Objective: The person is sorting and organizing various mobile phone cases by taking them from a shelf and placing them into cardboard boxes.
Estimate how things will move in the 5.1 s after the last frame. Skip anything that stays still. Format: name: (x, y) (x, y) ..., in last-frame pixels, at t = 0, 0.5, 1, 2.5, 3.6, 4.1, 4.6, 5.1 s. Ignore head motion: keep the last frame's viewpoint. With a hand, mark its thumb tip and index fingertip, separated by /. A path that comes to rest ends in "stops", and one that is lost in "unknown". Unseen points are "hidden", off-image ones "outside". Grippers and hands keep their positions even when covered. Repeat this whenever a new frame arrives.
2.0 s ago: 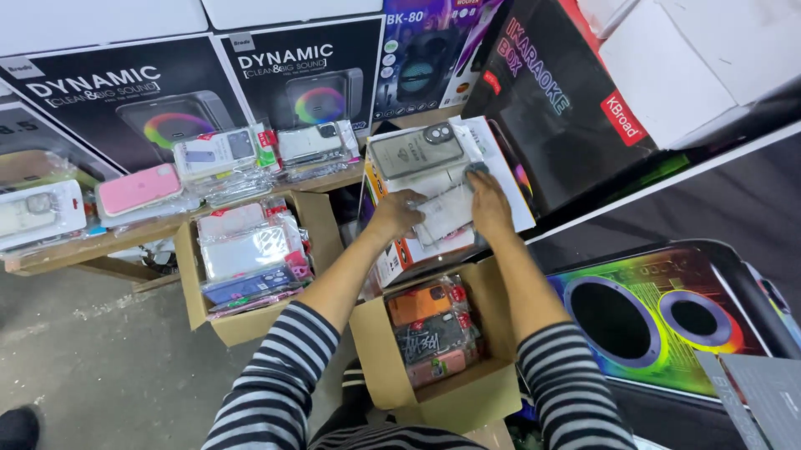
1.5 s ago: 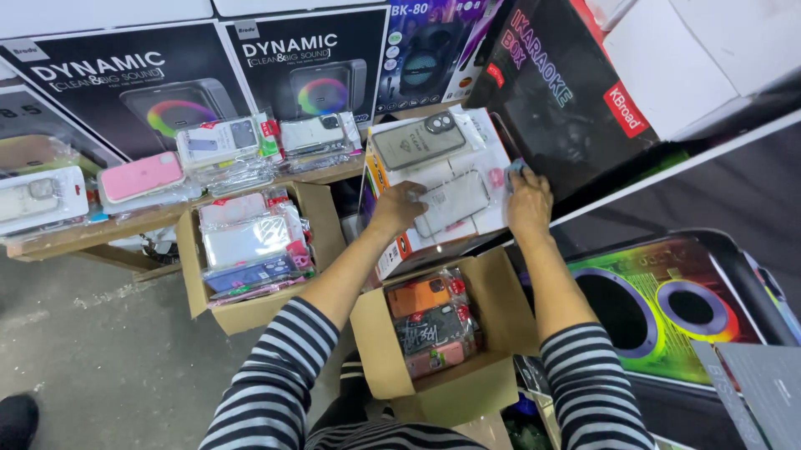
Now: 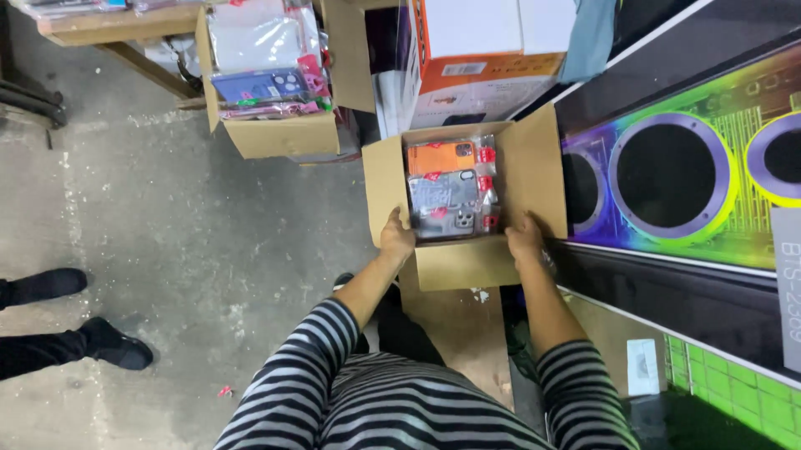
grey-edged packaged phone case: outside outside outside (476, 46) (500, 42) (483, 57) (495, 53) (485, 6)
blue-grey cloth: (589, 40) (589, 40) outside outside (575, 33) (532, 2) (561, 54) (562, 37)
left hand: (413, 229)/(399, 209) (434, 143)/(434, 111) outside (473, 60)/(485, 17) outside/(463, 3) (453, 24)/(449, 21) (452, 11)/(442, 11) outside
right hand: (505, 227)/(521, 213) (529, 146)/(529, 123) (552, 13)/outside (515, 5)/outside (572, 34)/(568, 9) outside (546, 41)/(543, 14) outside

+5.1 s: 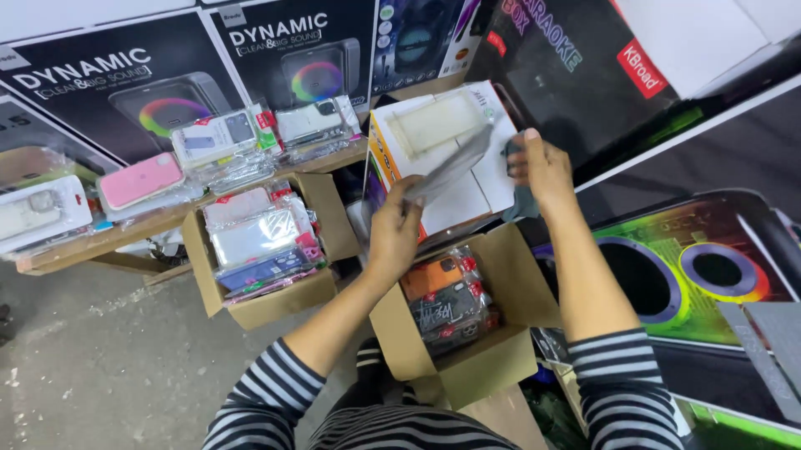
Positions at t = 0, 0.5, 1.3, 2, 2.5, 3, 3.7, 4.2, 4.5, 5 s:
grey-edged packaged phone case: (451, 166) (491, 248) (435, 270) stops
yellowish clear packaged phone case: (438, 122) (438, 122) (438, 122) (438, 122) (445, 113) (478, 154) (458, 171) (464, 167) (466, 167) (456, 164)
blue-grey cloth: (517, 169) (531, 166) (531, 166) (527, 152) (516, 143) (443, 154) (475, 145) (509, 154) (522, 183) (512, 163)
left hand: (417, 205)/(420, 180) (438, 288)/(441, 253) (420, 332)/(408, 312) (436, 236)/(431, 210) (431, 152)/(412, 88) (448, 191)/(431, 130) (449, 202)/(439, 147) (448, 197)/(441, 169) (446, 199)/(439, 170) (400, 125)/(417, 164)
right hand: (534, 132)/(516, 141) (548, 254)/(547, 242) (497, 310)/(510, 289) (543, 209)/(544, 185) (511, 162)/(513, 143) (437, 177)/(426, 164) (476, 154)/(466, 135) (508, 170)/(501, 155) (518, 203)/(515, 184) (514, 180)/(508, 158)

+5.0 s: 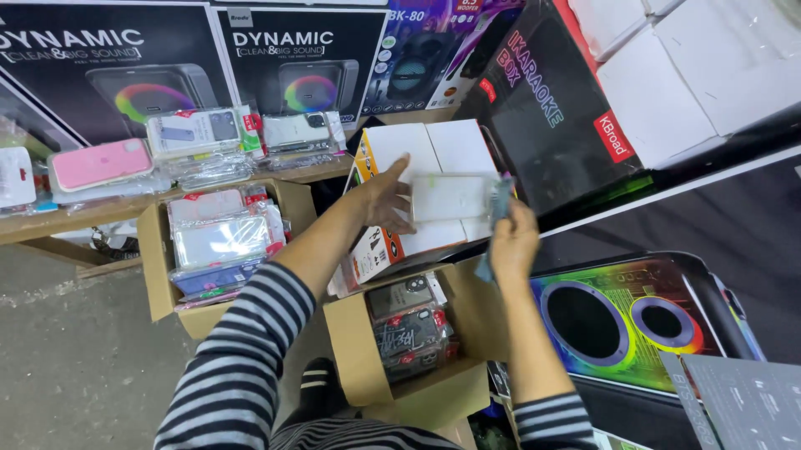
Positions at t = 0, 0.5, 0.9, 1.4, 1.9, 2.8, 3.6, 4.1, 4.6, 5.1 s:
yellowish clear packaged phone case: (451, 198) (431, 194) (440, 191) (431, 175) (458, 288) (422, 334) stops
blue-grey cloth: (501, 202) (463, 179) (486, 193) (502, 199) (516, 208) (516, 208) (516, 208) (516, 208) (516, 208) hidden
left hand: (405, 153)/(413, 191) (406, 204)/(399, 195) (402, 197)/(396, 189) (379, 211)/(379, 193) (397, 314)/(402, 287) (397, 380)/(391, 359) (321, 341)/(320, 322) (184, 252)/(184, 237) (160, 182)/(158, 177) (154, 147)/(149, 162)
right hand: (506, 223)/(504, 202) (466, 190)/(462, 168) (488, 207)/(485, 197) (517, 177)/(509, 171) (509, 291)/(513, 282) (477, 362)/(488, 342) (388, 343)/(387, 324) (280, 280)/(285, 265) (253, 173)/(261, 173) (243, 149)/(255, 166)

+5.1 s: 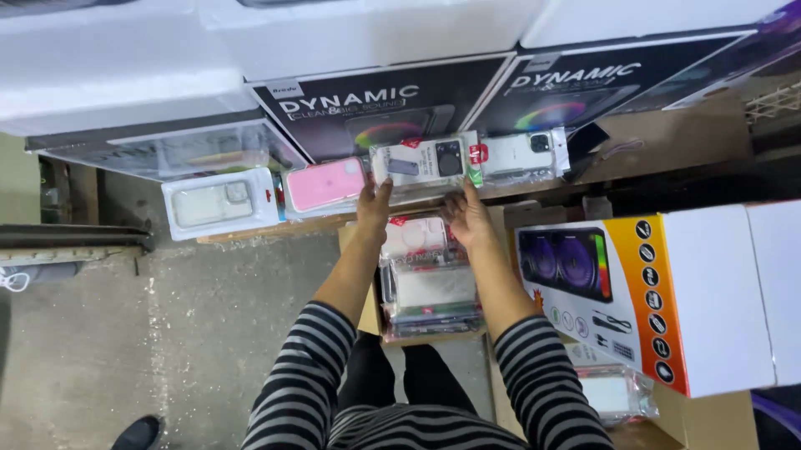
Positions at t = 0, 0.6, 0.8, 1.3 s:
left hand: (388, 180)/(369, 184) (399, 163)/(380, 170) (406, 167)/(387, 175) (404, 171)/(385, 183)
right hand: (467, 178)/(461, 187) (469, 161)/(459, 180) (475, 158)/(462, 180) (464, 165)/(462, 177)

